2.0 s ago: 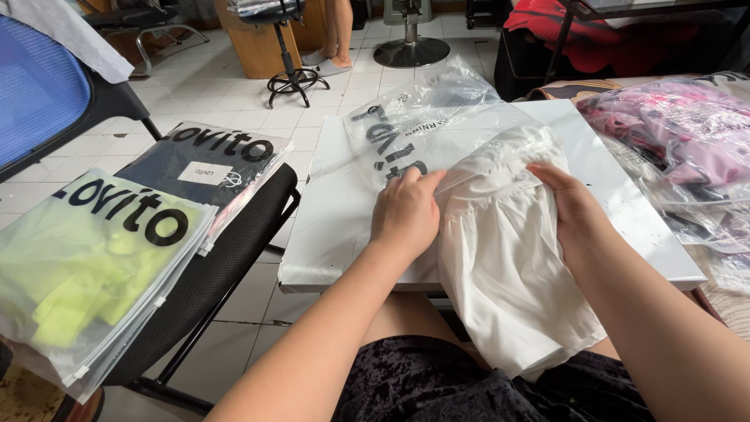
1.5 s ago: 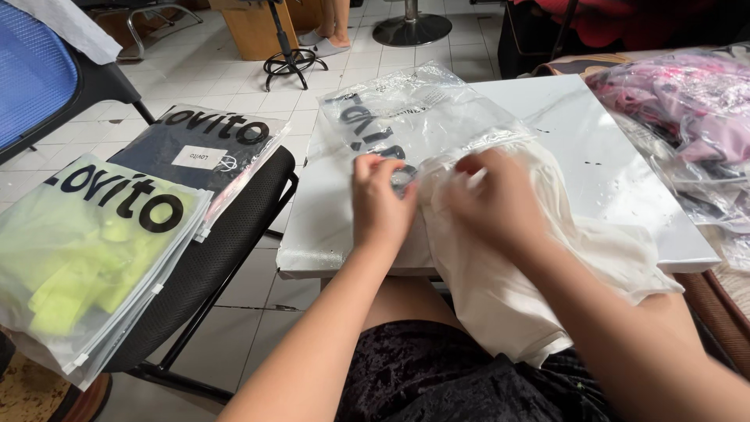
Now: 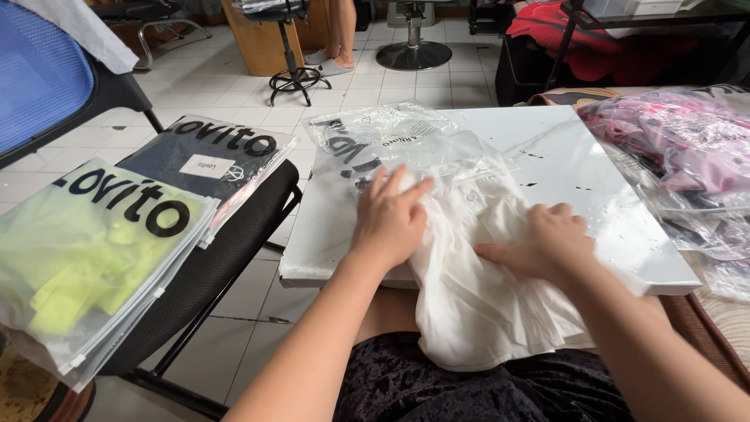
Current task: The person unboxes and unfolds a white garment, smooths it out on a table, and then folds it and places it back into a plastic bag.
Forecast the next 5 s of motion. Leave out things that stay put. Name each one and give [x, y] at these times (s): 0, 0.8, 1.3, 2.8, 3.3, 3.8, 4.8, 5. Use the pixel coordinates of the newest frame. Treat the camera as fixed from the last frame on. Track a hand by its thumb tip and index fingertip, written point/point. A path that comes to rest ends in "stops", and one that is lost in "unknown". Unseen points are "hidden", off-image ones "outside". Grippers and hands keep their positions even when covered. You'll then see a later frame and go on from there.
white garment: [492, 260] [554, 273] [555, 269] [543, 246] [540, 245] [502, 235] [437, 225] [434, 226]
clear Lovito plastic bag with warning print: [410, 152] [386, 199] [377, 193] [448, 154] [445, 155] [437, 143] [447, 146] [450, 147]
left hand: [411, 206]/[425, 177] [457, 260]/[456, 230] [466, 210]/[453, 174] [434, 213]/[416, 206] [427, 215]/[416, 220] [424, 208]/[417, 206] [497, 247]/[462, 203] [483, 238]/[463, 213]
right hand: [478, 250]/[537, 230] [540, 231]/[546, 185] [492, 222]/[490, 203] [440, 288]/[437, 226] [455, 251]/[454, 223] [443, 222]/[428, 218] [514, 207]/[515, 176] [509, 217]/[506, 201]

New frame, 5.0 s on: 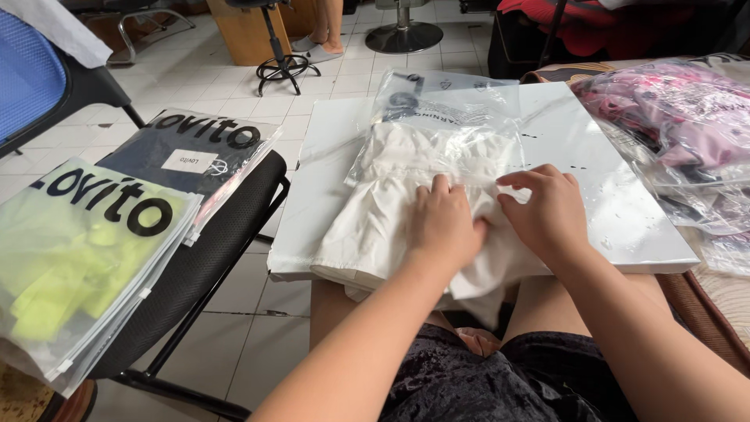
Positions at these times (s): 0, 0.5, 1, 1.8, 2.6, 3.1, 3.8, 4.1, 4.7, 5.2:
white garment: [428, 211] [441, 207] [412, 204] [448, 213] [501, 212] [491, 190] [462, 181] [452, 184] [423, 179] [412, 159]
clear Lovito plastic bag with warning print: [443, 129] [479, 124] [470, 138] [475, 126] [492, 140] [449, 138] [419, 135] [415, 133] [423, 137] [426, 133]
left hand: [478, 222]/[457, 197] [464, 174]/[461, 154] [440, 230]/[449, 211] [392, 173]/[382, 155] [418, 185]/[416, 179] [419, 196]/[414, 190] [404, 193]/[410, 175] [393, 197]/[396, 181] [499, 251]/[484, 198] [420, 175]/[415, 165]
right hand: [504, 200]/[501, 183] [493, 180]/[489, 158] [447, 227]/[449, 197] [472, 183]/[467, 155] [428, 236]/[432, 185] [429, 202]/[421, 167] [434, 197]/[445, 169] [507, 163]/[507, 141] [493, 170]/[489, 159] [479, 172]/[471, 158]

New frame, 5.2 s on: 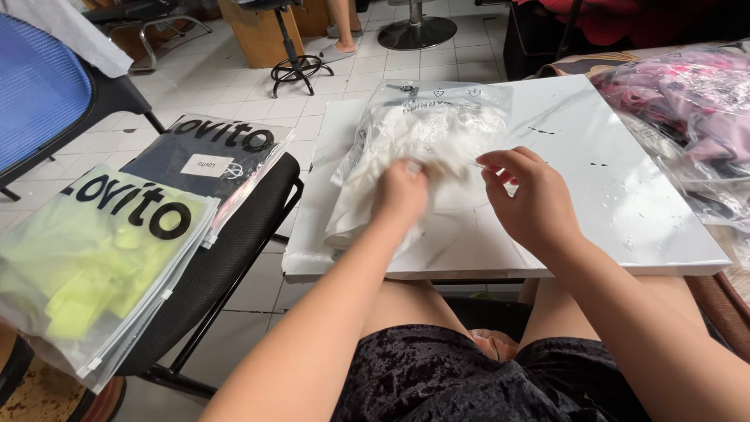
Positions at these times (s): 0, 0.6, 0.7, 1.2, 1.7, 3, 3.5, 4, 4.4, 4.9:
white garment: [416, 164] [443, 175] [443, 183] [447, 182] [450, 165] [445, 143] [434, 142] [438, 142] [434, 134] [434, 142]
clear Lovito plastic bag with warning print: [428, 138] [446, 141] [445, 150] [444, 148] [443, 143] [431, 138] [428, 137] [427, 140] [434, 132] [434, 142]
left hand: [424, 179]/[419, 169] [495, 237]/[487, 210] [466, 229]/[462, 224] [388, 188]/[381, 178] [387, 189]/[387, 177] [385, 200]/[388, 182] [387, 199]/[388, 182] [385, 198]/[384, 174] [391, 203]/[390, 182] [382, 197]/[379, 177]
right hand: [483, 178]/[475, 163] [542, 188]/[531, 171] [541, 187]/[526, 165] [411, 251]/[412, 223] [422, 220]/[411, 196] [448, 196]/[481, 170] [431, 225]/[434, 189] [438, 209]/[442, 181] [449, 201]/[447, 188] [392, 219]/[389, 205]

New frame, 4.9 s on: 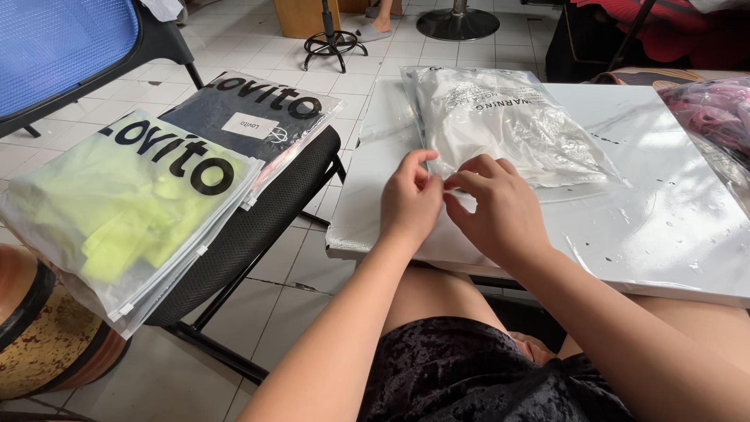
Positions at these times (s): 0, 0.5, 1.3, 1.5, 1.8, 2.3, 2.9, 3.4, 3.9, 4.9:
white garment: [504, 129] [510, 127] [513, 118] [534, 162] [535, 193] [523, 228] [514, 222] [500, 219] [520, 225] [523, 216]
clear Lovito plastic bag with warning print: [504, 129] [510, 127] [513, 118] [534, 162] [535, 193] [523, 228] [514, 222] [500, 219] [520, 225] [523, 216]
left hand: [436, 179]/[434, 159] [442, 171]/[421, 163] [494, 182]/[492, 174] [586, 256]/[583, 244] [519, 157]/[512, 117] [504, 184]/[466, 158] [500, 185]/[469, 149] [491, 174]/[477, 146] [443, 177]/[412, 146] [447, 193]/[414, 165]
right hand: [449, 202]/[448, 187] [467, 189]/[467, 178] [524, 156]/[520, 146] [547, 149]/[566, 124] [548, 211]/[567, 174] [545, 192]/[550, 170] [536, 190]/[563, 166] [522, 172]/[536, 135] [578, 203]/[604, 183] [600, 200]/[606, 176]

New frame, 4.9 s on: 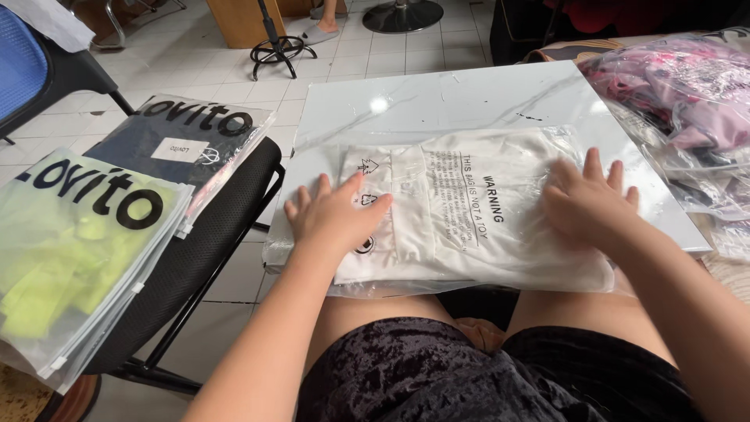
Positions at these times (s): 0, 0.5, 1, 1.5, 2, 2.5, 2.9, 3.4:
white garment: [475, 211] [482, 210] [480, 218] [505, 41] [494, 213] [516, 213] [522, 215] [514, 216]
clear Lovito plastic bag with warning print: [475, 211] [482, 210] [484, 218] [505, 41] [494, 203] [516, 206] [522, 206] [513, 207]
left hand: [393, 198]/[361, 172] [392, 172]/[360, 145] [371, 190]/[349, 171] [352, 112]/[348, 99] [403, 146]/[388, 122] [462, 182]/[449, 153] [456, 192]/[442, 164] [461, 183]/[449, 153]
right hand: [547, 185]/[553, 160] [541, 169]/[536, 143] [590, 192]/[625, 194] [640, 97]/[632, 81] [532, 150]/[550, 104] [468, 198]/[489, 159] [455, 169]/[458, 145] [544, 151]/[569, 118]

